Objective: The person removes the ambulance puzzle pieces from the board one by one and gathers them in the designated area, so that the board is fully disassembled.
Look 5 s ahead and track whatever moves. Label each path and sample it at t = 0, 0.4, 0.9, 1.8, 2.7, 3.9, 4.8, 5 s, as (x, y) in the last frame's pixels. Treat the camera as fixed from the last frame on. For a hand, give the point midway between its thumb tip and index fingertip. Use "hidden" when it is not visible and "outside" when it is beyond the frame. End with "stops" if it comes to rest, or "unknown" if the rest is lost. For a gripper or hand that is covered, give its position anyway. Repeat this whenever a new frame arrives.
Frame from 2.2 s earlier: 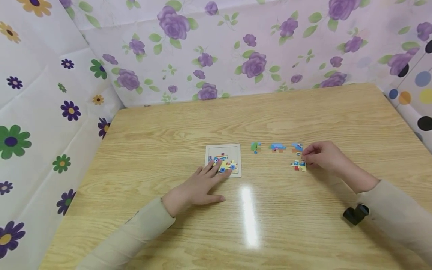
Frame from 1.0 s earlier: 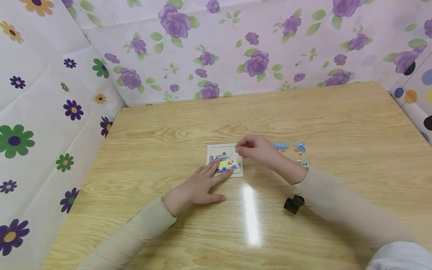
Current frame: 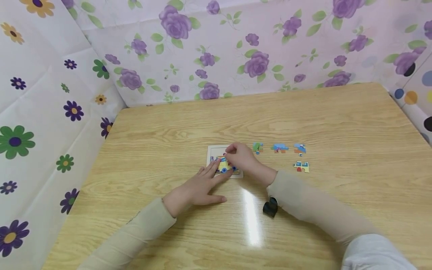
yellow puzzle piece with window and red siren: (223, 161) (224, 161) (224, 161) (223, 163) (239, 156) (282, 167) stops
right hand: (223, 154) (224, 152) (224, 152) (220, 157) (237, 147) (278, 157) stops

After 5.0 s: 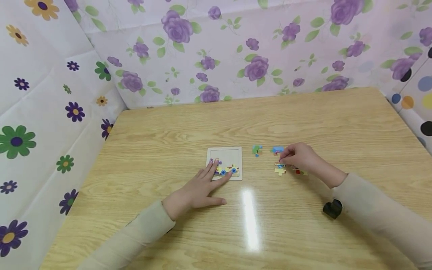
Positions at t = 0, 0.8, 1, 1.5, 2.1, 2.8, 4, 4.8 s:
blue puzzle piece with cartoon eyes: (215, 162) (215, 162) (215, 162) (215, 162) (215, 162) (215, 162) (214, 163) (226, 156)
right hand: (276, 161) (261, 150) (253, 151) (235, 151) (218, 156) (217, 155) (212, 157) (225, 150)

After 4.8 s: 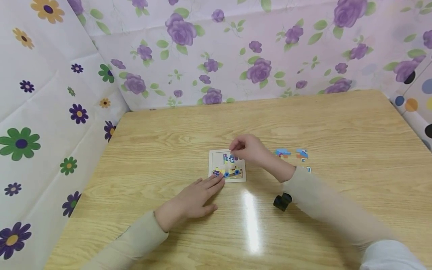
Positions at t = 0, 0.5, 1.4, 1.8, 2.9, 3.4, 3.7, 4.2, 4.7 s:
blue puzzle piece with cartoon eyes: (229, 158) (245, 158) (263, 169) (265, 170) hidden hidden hidden hidden hidden
right hand: (228, 152) (244, 150) (261, 162) (262, 163) (236, 164) (234, 165) (233, 165) (232, 166) (235, 164)

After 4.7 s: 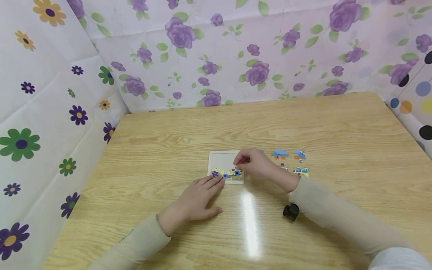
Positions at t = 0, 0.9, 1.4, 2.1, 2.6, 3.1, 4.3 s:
yellow corner puzzle piece with blue wheel: (237, 173) (263, 171) (284, 176) (300, 184) (308, 191) (307, 192) (308, 187)
right hand: (233, 165) (260, 163) (279, 167) (296, 174) (300, 180) (300, 182) (275, 171)

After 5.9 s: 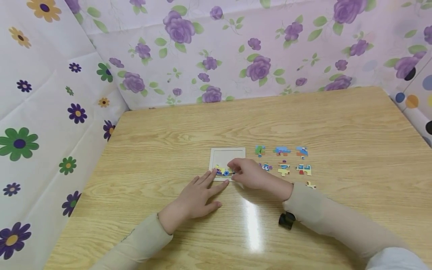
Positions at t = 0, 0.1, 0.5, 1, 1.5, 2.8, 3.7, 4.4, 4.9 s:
yellow edge puzzle piece with blue wheel: (226, 173) (226, 173) (226, 173) (227, 172) (228, 173) (264, 175) (288, 188) stops
right hand: (227, 171) (227, 170) (227, 168) (226, 167) (226, 167) (263, 169) (284, 180) (283, 176) (261, 169)

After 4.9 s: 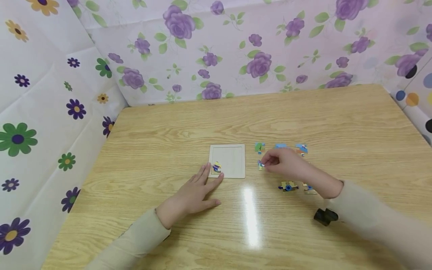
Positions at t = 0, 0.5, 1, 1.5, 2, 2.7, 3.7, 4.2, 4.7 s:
yellow corner puzzle piece with purple bumper: (217, 168) (217, 168) (217, 168) (217, 168) (215, 167) (216, 167) (255, 173) (267, 184) (268, 186)
right hand: (261, 167) (238, 161) (220, 159) (216, 161) (213, 162) (212, 160) (249, 163) (262, 173) (262, 175)

